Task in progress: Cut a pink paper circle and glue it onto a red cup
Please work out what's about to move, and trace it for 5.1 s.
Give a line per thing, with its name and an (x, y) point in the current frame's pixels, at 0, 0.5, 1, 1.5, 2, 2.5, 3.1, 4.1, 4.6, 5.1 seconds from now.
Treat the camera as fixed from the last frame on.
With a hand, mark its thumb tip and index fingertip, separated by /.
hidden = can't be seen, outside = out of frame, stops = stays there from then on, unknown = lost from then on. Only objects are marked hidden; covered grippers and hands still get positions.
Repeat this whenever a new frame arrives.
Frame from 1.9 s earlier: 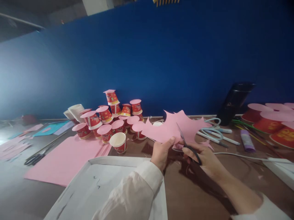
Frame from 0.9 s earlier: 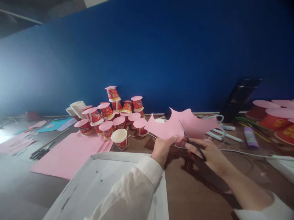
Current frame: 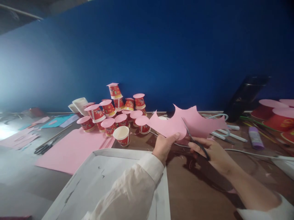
right hand: (187, 145)/(182, 142) (187, 144)/(183, 143) (187, 143)/(184, 143) (187, 145)/(185, 144) (188, 143)/(190, 150) (188, 142)/(185, 144) (189, 142)/(186, 144) (187, 143)/(182, 141) stops

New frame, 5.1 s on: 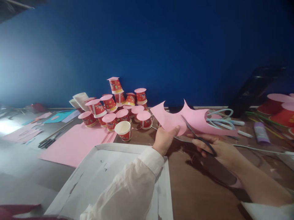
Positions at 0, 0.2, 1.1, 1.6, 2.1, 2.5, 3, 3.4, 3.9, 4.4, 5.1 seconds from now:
scalloped pink paper sheet: (181, 121) (181, 121) (181, 121) (180, 122) (178, 117) (178, 114) (179, 113) (179, 115) (181, 121) stops
black-handled scissors: (195, 136) (195, 136) (195, 136) (194, 136) (192, 137) (198, 140) (203, 142) (202, 141) (202, 138) (199, 137) (199, 137)
left hand: (182, 125)/(177, 121) (183, 125)/(177, 120) (182, 125)/(177, 121) (179, 125)/(176, 122) (175, 123)/(172, 121) (177, 119)/(174, 118) (181, 119)/(177, 119) (181, 121)/(177, 120) (184, 128)/(183, 126) (184, 129)/(184, 129) (185, 128)/(183, 126)
right hand: (190, 139)/(186, 138) (191, 140)/(186, 138) (191, 140)/(186, 138) (188, 140)/(184, 136) (188, 141)/(184, 131) (195, 145)/(183, 132) (207, 149)/(186, 136) (199, 145)/(186, 135) (195, 142)/(191, 140) (192, 144)/(200, 151) (193, 143)/(195, 146)

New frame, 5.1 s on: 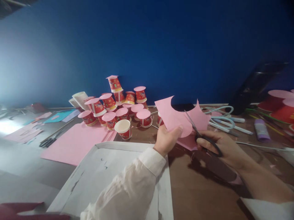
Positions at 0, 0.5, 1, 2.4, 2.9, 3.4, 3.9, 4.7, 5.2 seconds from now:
left hand: (184, 126)/(182, 124) (183, 125)/(182, 123) (184, 125)/(182, 123) (184, 124)/(182, 123) (184, 124)/(181, 123) (183, 123)/(180, 124) (183, 123)/(180, 124) (179, 121)/(178, 121) (180, 120)/(177, 120)
right hand: (193, 141)/(195, 143) (194, 139)/(195, 143) (195, 139)/(198, 145) (195, 138)/(189, 136) (195, 138)/(189, 136) (196, 138)/(189, 136) (196, 138)/(190, 135) (196, 139)/(190, 135) (194, 139)/(188, 137)

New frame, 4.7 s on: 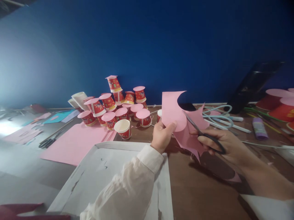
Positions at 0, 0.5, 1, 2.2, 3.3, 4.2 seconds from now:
left hand: (178, 120)/(177, 121) (179, 119)/(176, 120) (183, 123)/(180, 123) (182, 124)/(180, 124) stops
right hand: (195, 138)/(189, 134) (193, 138)/(187, 136) (192, 137)/(187, 135) (191, 137)/(190, 140) (191, 138)/(188, 137) (191, 137)/(188, 137)

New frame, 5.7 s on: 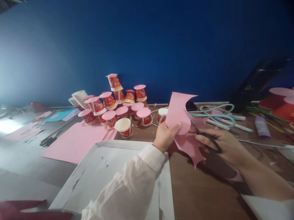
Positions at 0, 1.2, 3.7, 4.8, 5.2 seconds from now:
left hand: (182, 122)/(180, 122) (182, 121)/(179, 121) (178, 118)/(175, 119) (182, 121)/(179, 121) (182, 120)/(179, 120)

